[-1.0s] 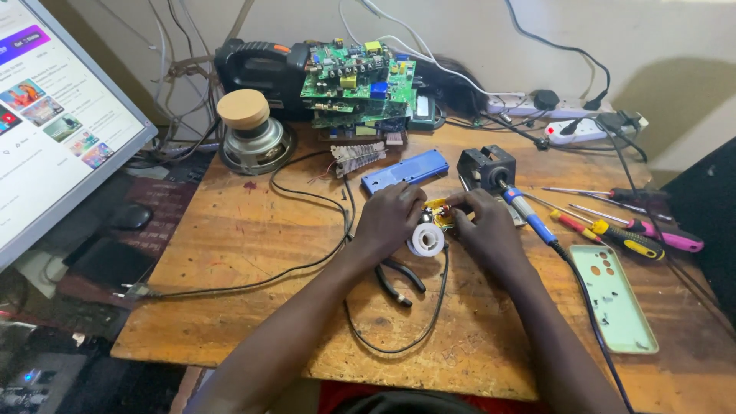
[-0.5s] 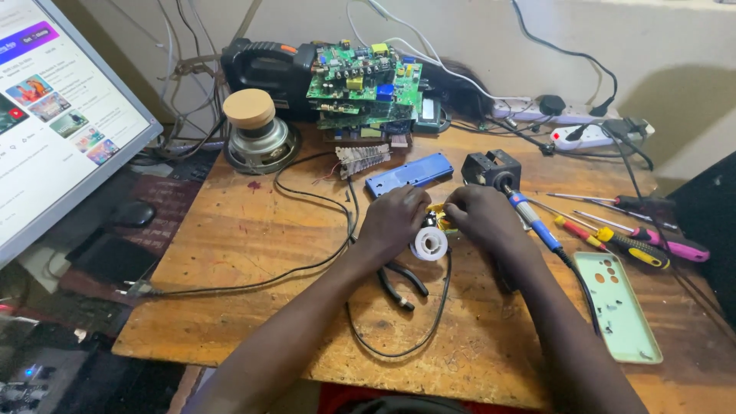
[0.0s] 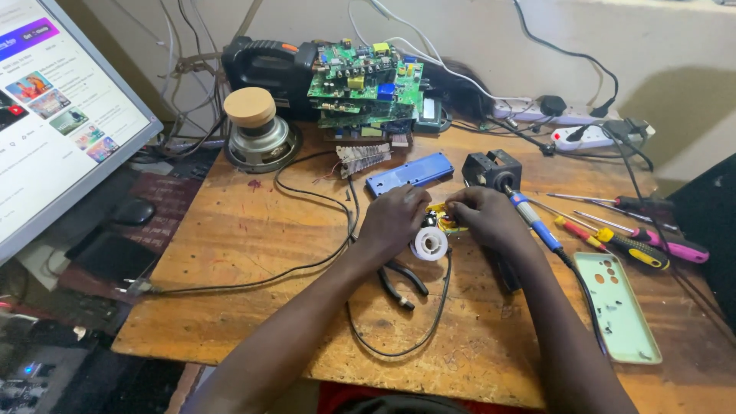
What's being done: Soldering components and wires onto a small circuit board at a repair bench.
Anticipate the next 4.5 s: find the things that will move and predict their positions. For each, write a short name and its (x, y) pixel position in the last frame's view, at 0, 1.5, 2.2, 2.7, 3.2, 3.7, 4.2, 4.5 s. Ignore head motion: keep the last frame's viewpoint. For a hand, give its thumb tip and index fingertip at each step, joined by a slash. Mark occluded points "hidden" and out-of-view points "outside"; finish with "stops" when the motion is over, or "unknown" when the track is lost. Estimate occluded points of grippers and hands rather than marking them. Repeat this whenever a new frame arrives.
black needle-nose pliers: (396, 279) (396, 279) (396, 279) (396, 279) (396, 279) (376, 263) (444, 218) (439, 213)
short thin wire piece: hidden (443, 196) (447, 197) (446, 198) (431, 188) (417, 178) (404, 169) (425, 180)
left hand: (425, 203)/(427, 202) (426, 196)/(428, 197) (433, 201)/(436, 199) (430, 198)/(432, 195) (412, 185)/(408, 181) (389, 183)/(387, 184) (399, 172)/(402, 170) (417, 188)/(424, 180)
right hand: (451, 210)/(446, 206) (454, 203)/(461, 176) (456, 201)/(469, 177) (473, 188)/(464, 181) (426, 249)/(426, 240) (385, 281)/(393, 259) (438, 236)/(435, 236) (432, 229)/(427, 224)

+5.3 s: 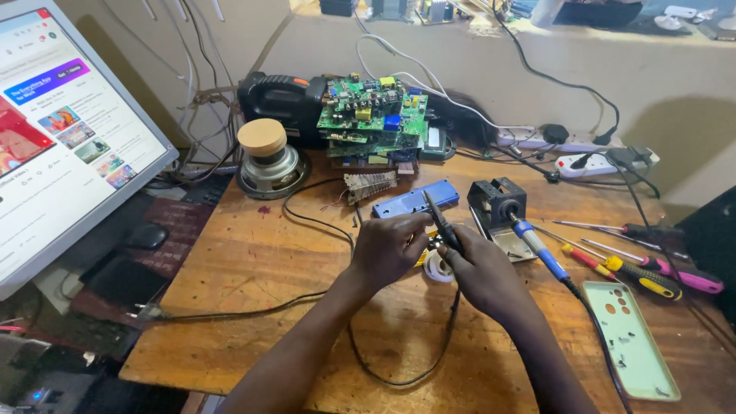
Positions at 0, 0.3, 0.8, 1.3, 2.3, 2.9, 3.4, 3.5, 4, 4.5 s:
white solder wire spool: (437, 267) (437, 267) (437, 267) (437, 267) (536, 222) (560, 206) (585, 223) stops
black needle-nose pliers: (445, 229) (446, 229) (423, 264) (410, 311) (417, 311) stops
short thin wire piece: (432, 220) (433, 219) (397, 200) hidden hidden hidden hidden hidden hidden hidden
left hand: (425, 226)/(424, 234) (422, 226)/(433, 225) (394, 200)/(404, 197) (416, 236)/(425, 231) (408, 267)/(432, 226) (421, 264)/(427, 221) (416, 236)/(424, 235) (416, 240)/(425, 237) (428, 255)/(431, 257) (432, 261)/(441, 254)
right hand: (442, 251)/(437, 237) (446, 247)/(439, 244) (431, 287)/(424, 274) (420, 330)/(412, 305) (527, 229)/(563, 206) (547, 205)/(565, 181) (573, 233)/(584, 204) (560, 235)/(574, 209) (532, 227)/(524, 202) (448, 238)/(442, 220)

